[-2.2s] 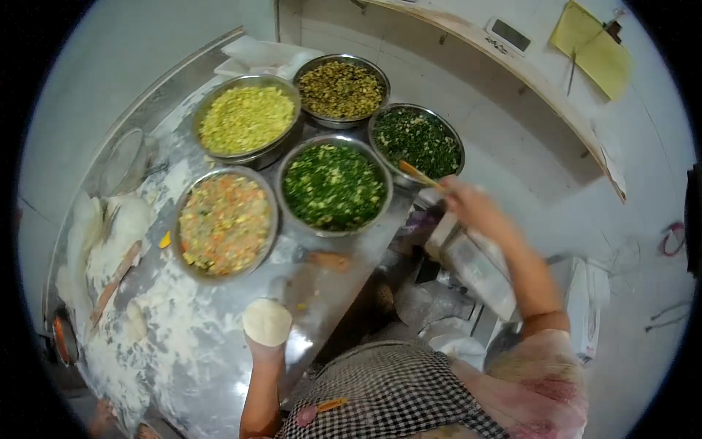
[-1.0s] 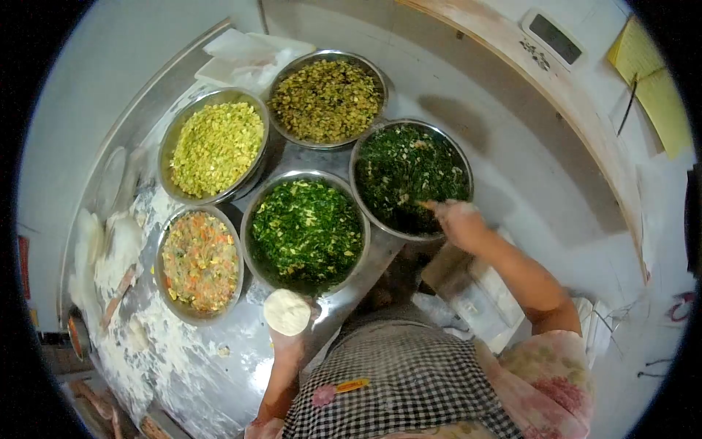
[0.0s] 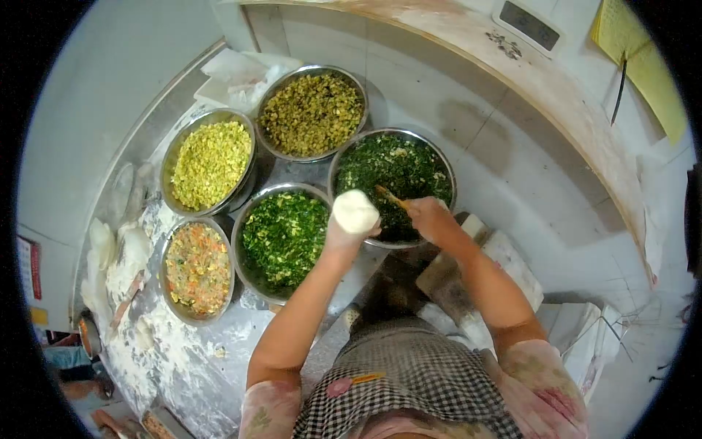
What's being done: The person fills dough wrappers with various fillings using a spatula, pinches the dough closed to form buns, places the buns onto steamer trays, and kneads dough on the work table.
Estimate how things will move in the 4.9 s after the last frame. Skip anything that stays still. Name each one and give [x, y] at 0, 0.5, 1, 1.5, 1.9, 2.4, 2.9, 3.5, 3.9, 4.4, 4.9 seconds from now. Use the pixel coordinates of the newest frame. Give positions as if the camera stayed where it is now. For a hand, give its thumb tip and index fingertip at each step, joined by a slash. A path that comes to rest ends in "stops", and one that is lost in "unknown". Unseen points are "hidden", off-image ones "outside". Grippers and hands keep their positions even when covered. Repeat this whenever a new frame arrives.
wooden filling spatula: [395, 199] [398, 211] [393, 211] [400, 211] [392, 214] [414, 164] [411, 164] [402, 204] [413, 195] [414, 197] [433, 205]
white dough wrapper / bun: [355, 212] [378, 197] [375, 194] [380, 198] [379, 198] [364, 182] [385, 190] [375, 195] [360, 184] [348, 190] [336, 238]
left hand: [377, 213]/[365, 198] [385, 204]/[372, 191] [384, 198]/[366, 178] [386, 208]/[371, 181] [386, 210]/[367, 181] [385, 192]/[366, 169] [404, 202]/[387, 170] [395, 209]/[391, 183] [378, 194]/[369, 175] [365, 195]/[354, 174] [354, 250]/[343, 217]
right hand: [410, 211]/[411, 216] [420, 229]/[411, 224] [412, 223]/[401, 213] [427, 223]/[419, 222] [413, 229]/[404, 225] [448, 193]/[438, 183] [407, 200]/[399, 187] [441, 214]/[422, 197] [446, 203]/[433, 192] [435, 199]/[429, 182] [359, 235]/[354, 222]

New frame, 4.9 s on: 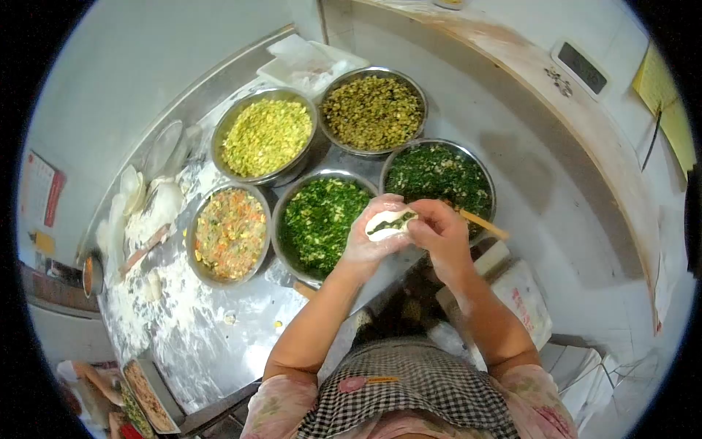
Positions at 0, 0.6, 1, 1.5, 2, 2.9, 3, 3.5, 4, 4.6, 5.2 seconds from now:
white dough wrapper / bun: [389, 224] [328, 289] [350, 326] [366, 323] [345, 306] [358, 281] [359, 280] [357, 268] [363, 296] [374, 295] [376, 284]
left hand: [405, 237]/[399, 205] [360, 294]/[348, 247] [372, 315]/[369, 307] [350, 313]/[349, 285] [332, 301]/[335, 281] [357, 258]/[388, 249] [360, 247]/[391, 248] [341, 241]/[371, 247] [353, 260]/[378, 271] [357, 265]/[386, 270] [362, 259]/[385, 263]
right hand: [412, 225]/[408, 212] [349, 287]/[342, 275] [389, 315]/[374, 309] [369, 298]/[351, 302] [365, 309]/[365, 301] [368, 289]/[368, 274] [369, 288]/[369, 274] [389, 258]/[382, 244] [373, 286]/[368, 275] [382, 293]/[379, 271] [382, 278]/[381, 267]

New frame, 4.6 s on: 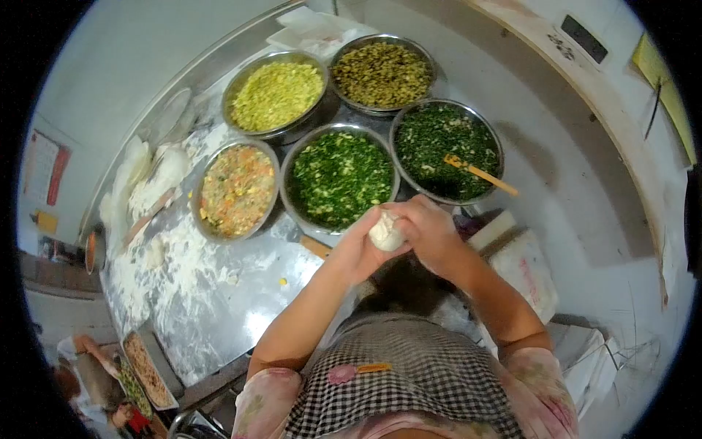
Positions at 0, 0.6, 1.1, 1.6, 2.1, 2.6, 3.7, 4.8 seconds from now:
white dough wrapper / bun: [386, 232] [387, 229] [377, 220] [365, 215] [320, 326] [258, 422] outside outside
left hand: [369, 202]/[398, 208] [373, 203]/[396, 209] [362, 199]/[384, 202] [340, 198]/[364, 195] [294, 319]/[310, 308] [255, 433]/[265, 415] [236, 436]/[240, 429] [189, 343]/[178, 338]
right hand: [395, 229]/[392, 208] [393, 223]/[392, 212] [464, 159]/[465, 157] [381, 213]/[384, 208] [323, 320]/[311, 308] [262, 428]/[248, 418] [211, 403]/[208, 402] [242, 285]/[249, 289]

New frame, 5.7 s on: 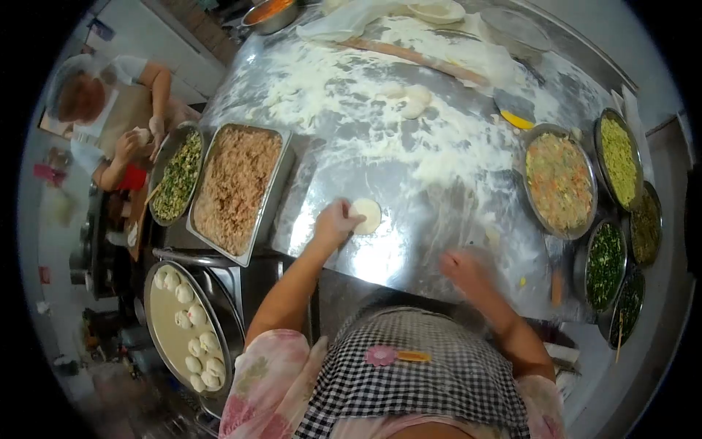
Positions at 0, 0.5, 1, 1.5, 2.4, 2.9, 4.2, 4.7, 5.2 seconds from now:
wooden filling spatula: [620, 336] [620, 336] [619, 332] [613, 309] [620, 322] [626, 321] [637, 316] [631, 321] [626, 317]
white dough wrapper / bun: [364, 216] [442, 254] [588, 299] [633, 303] [623, 305] [624, 303] [643, 314] [647, 318] [638, 300]
left hand: [362, 216]/[345, 210] [456, 254]/[458, 241] [589, 314]/[593, 304] [635, 313]/[635, 302] [620, 310]/[628, 295] [619, 310]/[630, 293] [641, 326]/[646, 310] [641, 335]/[648, 319] [634, 313]/[640, 300]
right hand: [443, 264]/[442, 262] [468, 251]/[465, 247] [620, 342]/[622, 339] [617, 323]/[617, 320] [625, 340]/[626, 329] [629, 344]/[629, 334] [636, 334]/[636, 328] [637, 349]/[643, 336] [634, 343]/[637, 332]

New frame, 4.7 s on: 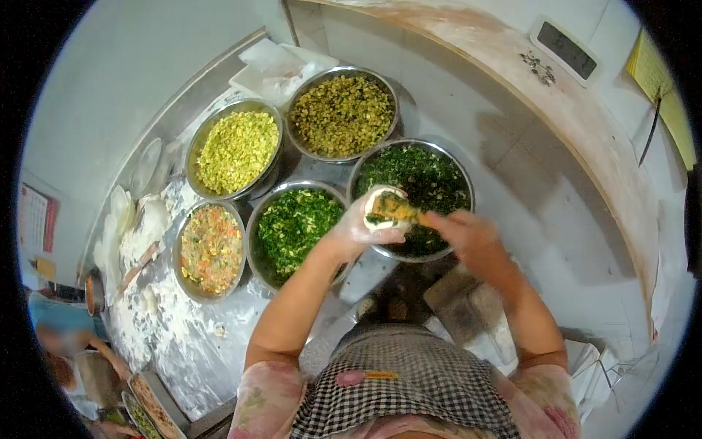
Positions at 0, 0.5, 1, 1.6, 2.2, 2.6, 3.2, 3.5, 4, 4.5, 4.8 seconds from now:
wooden filling spatula: [411, 214] [417, 209] [453, 221] stops
white dough wrapper / bun: [385, 209] [375, 197] [393, 215] [328, 265] [216, 383] [225, 391] [227, 388] [286, 375] [321, 338] [305, 325] [272, 339]
left hand: [404, 235]/[402, 195] [391, 212]/[384, 189] [410, 217]/[400, 196] [364, 282]/[328, 230] [226, 378]/[223, 370] [204, 391]/[213, 378] [209, 373]/[226, 365] [270, 354]/[293, 352] [305, 321]/[325, 319] [287, 312]/[302, 308] [250, 333]/[263, 325]
right hand: [449, 233]/[432, 214] [454, 220]/[439, 207] [416, 217]/[408, 206] [350, 270]/[341, 260] [215, 384]/[209, 383] [216, 377]/[217, 378] [230, 396]/[215, 383] [281, 380]/[273, 366] [417, 215]/[420, 210] [411, 213]/[415, 208] [273, 337]/[272, 333]

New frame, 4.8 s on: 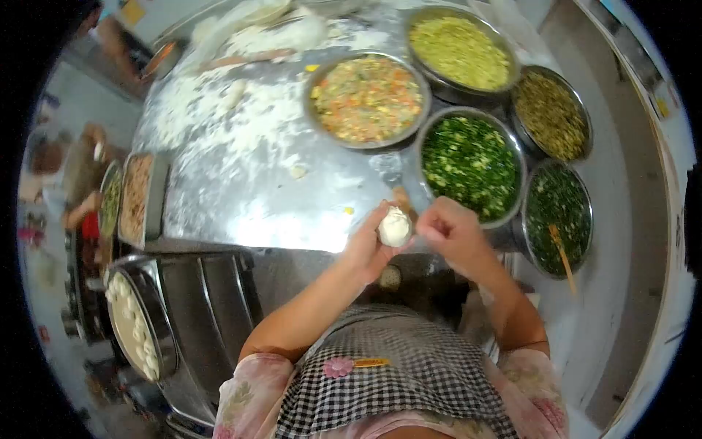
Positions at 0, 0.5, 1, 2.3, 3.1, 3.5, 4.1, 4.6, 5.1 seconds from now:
white dough wrapper / bun: [395, 227] [197, 279] [116, 331] [121, 321] [121, 321] [121, 321] [121, 321] hidden hidden
white dough wrapper / bun: [229, 101] [229, 101] [229, 101] [229, 101] [192, 195] [199, 192] [211, 188] [223, 195] [301, 200]
left hand: [380, 203]/[399, 207] [189, 270]/[195, 262] [124, 357]/[131, 343] [211, 130]/[210, 115] [191, 198]/[182, 187] [221, 174]/[210, 156] [203, 187]/[198, 186] [232, 192]/[237, 185] [326, 208]/[324, 200]
right hand: [426, 229]/[427, 224] [188, 276]/[188, 272] [117, 333]/[113, 330] [279, 216]/[280, 233] [271, 169]/[277, 178] [270, 206]/[275, 215] [225, 198]/[233, 201] [226, 171]/[237, 165] [565, 273]/[576, 268]

